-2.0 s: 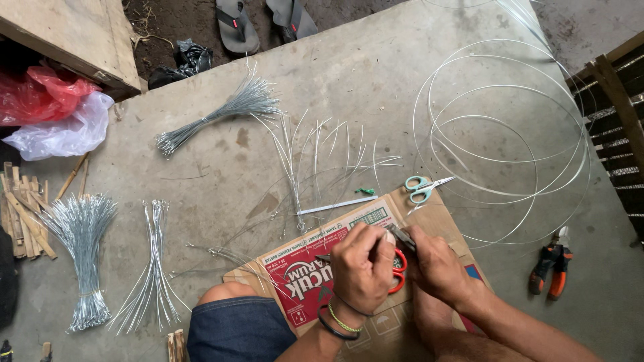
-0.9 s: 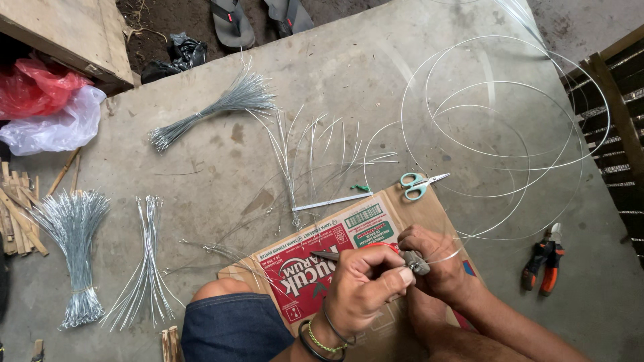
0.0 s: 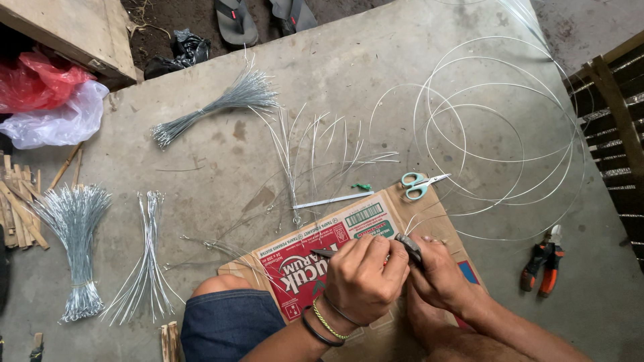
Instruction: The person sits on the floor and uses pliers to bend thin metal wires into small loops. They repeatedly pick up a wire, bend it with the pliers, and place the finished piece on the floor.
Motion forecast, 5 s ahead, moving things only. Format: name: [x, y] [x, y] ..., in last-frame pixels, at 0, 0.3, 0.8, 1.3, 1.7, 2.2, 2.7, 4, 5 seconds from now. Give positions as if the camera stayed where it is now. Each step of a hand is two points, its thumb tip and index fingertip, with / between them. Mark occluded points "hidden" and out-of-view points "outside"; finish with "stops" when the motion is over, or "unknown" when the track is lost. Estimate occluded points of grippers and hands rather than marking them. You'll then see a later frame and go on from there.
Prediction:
grey metal pliers: [410, 247] [409, 248] [415, 258] [416, 255] [398, 246] hidden hidden hidden [391, 249]
large coil of thin wire: [498, 136] [498, 134] [500, 133] [500, 133] [505, 139] [505, 139] [512, 142] stops
short looped wire piece: [404, 233] [404, 235] [414, 243] [415, 241] [391, 232] [384, 240] [386, 240] [380, 239] [291, 240]
left hand: [405, 261]/[396, 246] [387, 245]/[399, 255] [400, 258]/[399, 263] [400, 256]/[399, 260] [375, 239]/[373, 252] [371, 241]/[373, 255] [373, 241]/[378, 231] [371, 230]/[376, 229] [240, 228]/[243, 227]
right hand: [408, 262]/[402, 251] [407, 256]/[407, 250] [402, 261]/[397, 250] [410, 260]/[406, 249] [403, 258]/[410, 248] [400, 252]/[402, 227] [395, 253]/[392, 240] [392, 249]/[386, 253] [413, 251]/[409, 249]

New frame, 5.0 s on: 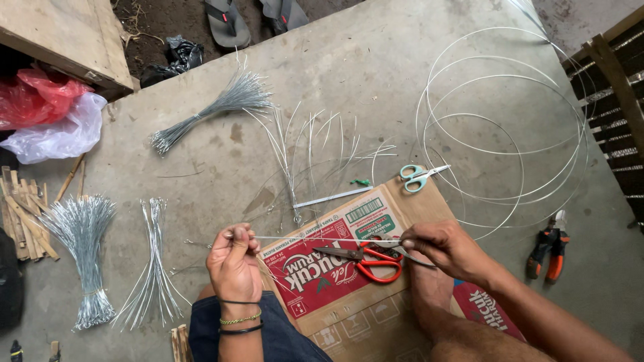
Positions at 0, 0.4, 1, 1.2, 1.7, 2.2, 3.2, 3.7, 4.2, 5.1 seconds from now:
red-handled scissors: [363, 257] [363, 257] [363, 257] [363, 257] [363, 257] [363, 257] [399, 276] [417, 246] [420, 242] [372, 269]
short looped wire piece: [287, 238] [278, 246] [304, 254] [258, 245] hidden hidden hidden hidden hidden [230, 247]
left hand: [236, 229]/[239, 228] [224, 238]/[228, 237] [278, 242]/[282, 238] [214, 236]/[218, 232] [245, 237]/[213, 226] [380, 238]/[380, 234] [364, 217]/[370, 207] [390, 224]/[396, 215] [397, 228]/[400, 221] [316, 275]/[317, 251]
right hand: [408, 243]/[405, 242] [407, 247]/[408, 244] [376, 270]/[363, 255] [406, 253]/[398, 245] [405, 252]/[399, 244] [404, 246]/[403, 235] [384, 283]/[392, 246] [407, 264]/[409, 226] [400, 248]/[404, 235] [418, 217]/[425, 207]

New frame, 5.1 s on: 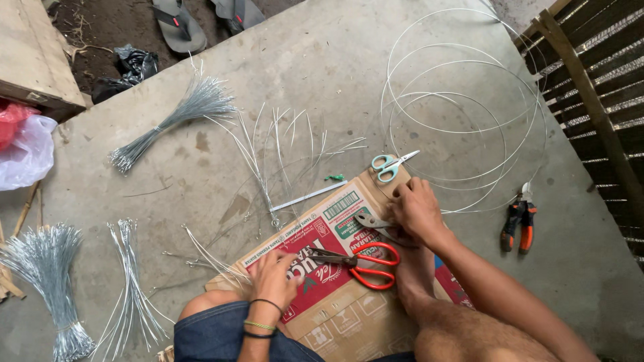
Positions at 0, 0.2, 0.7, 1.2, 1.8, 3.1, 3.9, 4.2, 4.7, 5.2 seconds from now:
large coil of thin wire: [465, 113] [465, 114] [453, 106] [433, 110] [434, 107] [425, 111] [428, 104] [430, 103] [440, 105] [457, 108]
loose bunch of short wires: [265, 164] [265, 164] [265, 164] [265, 164] [265, 164] [265, 164] [266, 169] [264, 177] [261, 182] [261, 182]
left hand: [299, 279]/[298, 255] [355, 255]/[355, 243] [268, 206]/[275, 203] [439, 299]/[449, 297] [246, 229]/[239, 219] [190, 229]/[176, 226] [266, 230]/[268, 226] [248, 250]/[247, 245] [226, 252]/[225, 247] [320, 215]/[318, 213]
right hand: [393, 207]/[399, 196] [388, 211]/[391, 204] [465, 228]/[457, 225] [441, 179]/[424, 159] [412, 232]/[398, 229] [406, 239]/[393, 233] [408, 238]/[394, 231] [407, 239]/[395, 231] [407, 235]/[392, 226] [400, 243]/[386, 234]

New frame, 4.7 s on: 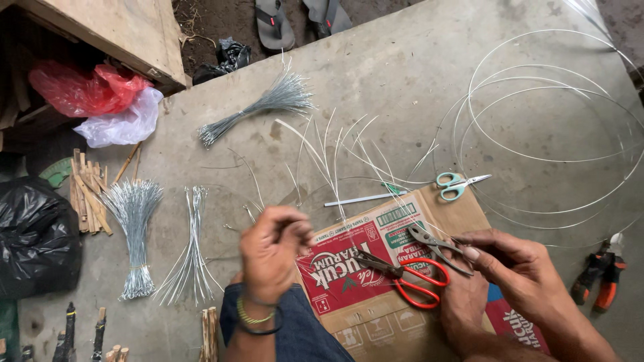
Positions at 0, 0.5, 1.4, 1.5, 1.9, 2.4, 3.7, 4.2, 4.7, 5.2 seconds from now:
large coil of thin wire: [543, 129] [565, 133] [570, 136] [571, 136] [569, 142] [570, 142] [580, 140] [576, 140] stops
short looped wire piece: hidden [400, 210] [422, 234] [425, 236] [427, 212] [432, 197] [436, 238] [433, 244] [435, 229] [425, 243]
left hand: [304, 221]/[303, 217] [392, 210]/[389, 209] [420, 246]/[421, 224] [422, 248]/[421, 229] [426, 221]/[414, 220] [438, 205]/[426, 207] [443, 243]/[425, 211] [434, 249]/[429, 246] [424, 247]/[426, 235] [431, 253]/[421, 246]
right hand: [473, 254]/[459, 241] [467, 258]/[453, 245] [469, 266]/[446, 238] [466, 267]/[443, 238] [440, 256]/[444, 219] [448, 218]/[457, 205] [453, 248]/[456, 248] [443, 254]/[450, 250] [445, 230]/[451, 232] [439, 247]/[443, 247]

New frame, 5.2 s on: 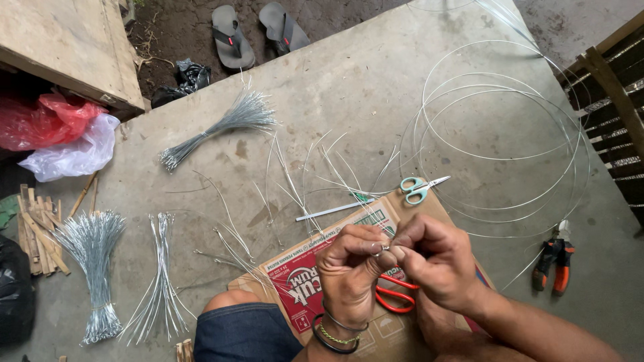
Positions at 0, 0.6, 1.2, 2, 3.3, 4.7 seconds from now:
short looped wire piece: [384, 248] [381, 251] [382, 235] [379, 234] [374, 205] [391, 236]
left hand: [390, 257]/[380, 252] [385, 253]/[370, 215] [374, 240]/[378, 244] [373, 238]/[371, 243] [359, 213]/[367, 224] [383, 243]/[402, 256]
right hand: [397, 251]/[402, 250] [395, 245]/[402, 247] [385, 250]/[396, 247] [381, 246]/[390, 246] [423, 250]/[422, 236] [404, 261]/[410, 232]

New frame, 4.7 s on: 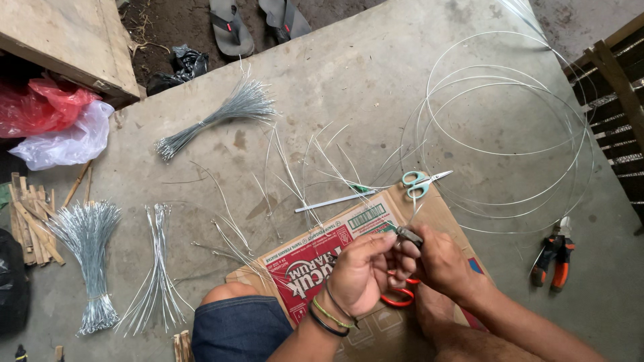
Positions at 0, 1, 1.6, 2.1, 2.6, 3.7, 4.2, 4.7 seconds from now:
grey metal pliers: [409, 237] [415, 246] [414, 245] [418, 253] [414, 245] [414, 253] stops
short looped wire piece: [394, 229] [408, 240] [406, 239] [413, 247] [405, 237] [413, 249] [410, 242] [409, 251]
left hand: [387, 237]/[406, 251] [408, 251]/[411, 259] [405, 252]/[406, 258] [410, 261]/[420, 275] [401, 251]/[394, 255] [397, 255]/[404, 269] [404, 259]/[409, 270] [399, 264]/[405, 272]
right hand: [406, 255]/[413, 226] [409, 259]/[412, 236] [409, 259]/[421, 229] [403, 261]/[410, 236] [410, 256]/[415, 233] [416, 250]/[403, 233] [412, 260]/[412, 240] [402, 265]/[410, 244]

